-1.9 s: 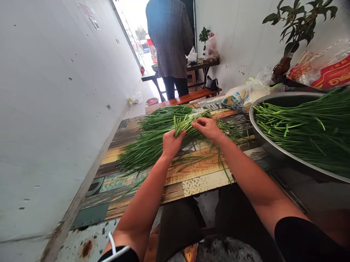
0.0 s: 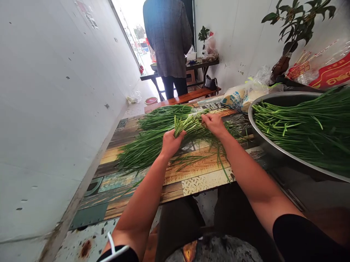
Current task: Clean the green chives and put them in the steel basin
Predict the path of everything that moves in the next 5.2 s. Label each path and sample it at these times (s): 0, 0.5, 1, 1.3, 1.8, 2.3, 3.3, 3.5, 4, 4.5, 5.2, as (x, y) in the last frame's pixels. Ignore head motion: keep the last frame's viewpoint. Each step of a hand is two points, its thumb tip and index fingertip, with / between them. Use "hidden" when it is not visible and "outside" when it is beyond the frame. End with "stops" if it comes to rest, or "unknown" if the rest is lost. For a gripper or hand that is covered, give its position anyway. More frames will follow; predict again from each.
left hand: (184, 131)/(183, 138) (183, 130)/(183, 134) (185, 131)/(184, 133) (187, 133)/(185, 137) (188, 133)/(184, 139) (186, 133)/(185, 139) (186, 133)/(184, 139) (185, 132)/(185, 138) (185, 132)/(184, 138) (180, 127)/(181, 134) (182, 129)/(183, 130)
right hand: (200, 117)/(201, 126) (199, 127)/(197, 127) (193, 128)/(192, 128) (192, 128)/(191, 127) (195, 124)/(195, 126) (194, 124)/(195, 126) (191, 127)/(194, 129) (192, 127)/(193, 129) (188, 133)/(188, 131) (203, 122)/(204, 123) (194, 120)/(197, 127)

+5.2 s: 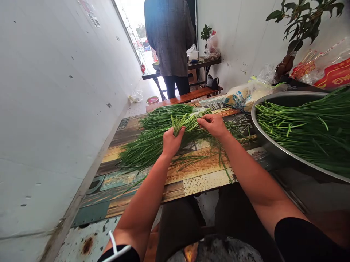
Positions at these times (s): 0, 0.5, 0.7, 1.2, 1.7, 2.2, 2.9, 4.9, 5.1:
left hand: (183, 128)/(185, 129) (188, 133)/(187, 136) (186, 131)/(186, 133) (187, 132)/(187, 137) (187, 132)/(185, 135) (187, 132)/(187, 136) (187, 131)/(186, 137) (188, 132)/(187, 133) (186, 132)/(187, 133)
right hand: (196, 119)/(199, 127) (194, 117)/(197, 126) (191, 122)/(192, 128) (204, 121)/(205, 122) (191, 130)/(193, 133) (196, 116)/(201, 121) (197, 119)/(200, 129) (189, 126)/(193, 130) (205, 108)/(207, 117)

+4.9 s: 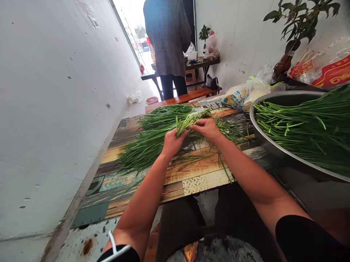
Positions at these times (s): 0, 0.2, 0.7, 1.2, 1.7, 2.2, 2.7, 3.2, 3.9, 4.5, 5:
left hand: (187, 132)/(187, 133) (185, 132)/(186, 133) (185, 132)/(186, 134) (183, 130)/(184, 133) (187, 133)/(187, 135) (184, 129)/(186, 132) (182, 128)/(183, 129) (186, 131)/(186, 136) (186, 132)/(184, 139) stops
right hand: (188, 126)/(192, 130) (204, 108)/(206, 117) (192, 123)/(194, 127) (194, 119)/(202, 132) (191, 126)/(195, 133) (202, 128)/(202, 129) (194, 124)/(195, 125) (189, 129)/(190, 129) (189, 132)/(192, 134) (188, 131)/(192, 136) (191, 120)/(195, 125)

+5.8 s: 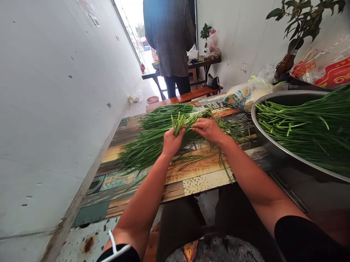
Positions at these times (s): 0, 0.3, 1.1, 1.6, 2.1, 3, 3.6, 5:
left hand: (185, 129)/(185, 127) (186, 129)/(186, 136) (189, 131)/(186, 141) (185, 129)/(183, 138) unknown
right hand: (192, 129)/(191, 131) (189, 128)/(188, 130) (186, 129)/(192, 133) (205, 116)/(206, 121) (200, 124)/(200, 124) (196, 124)/(200, 124) (190, 130)/(189, 126) (196, 118)/(197, 122)

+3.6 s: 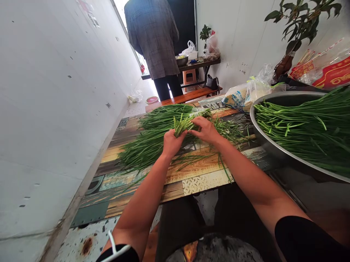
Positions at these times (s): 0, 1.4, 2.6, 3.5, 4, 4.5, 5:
right hand: (190, 130)/(188, 127) (195, 118)/(196, 122) (203, 116)/(207, 121) (190, 132)/(198, 136) (200, 114)/(201, 125) (199, 119)/(203, 124) (197, 128)/(194, 130)

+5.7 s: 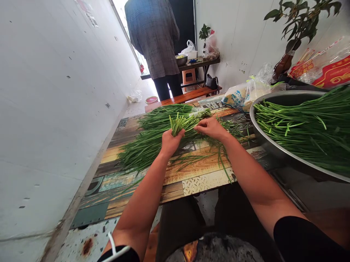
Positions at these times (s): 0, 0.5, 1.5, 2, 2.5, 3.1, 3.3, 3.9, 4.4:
right hand: (194, 126)/(198, 132) (193, 122)/(201, 130) (192, 132)/(187, 131) (197, 121)/(196, 123) (192, 129)/(192, 132) (194, 119)/(199, 128) (194, 121)/(198, 127) (199, 129)/(198, 130) (191, 131)/(191, 132)

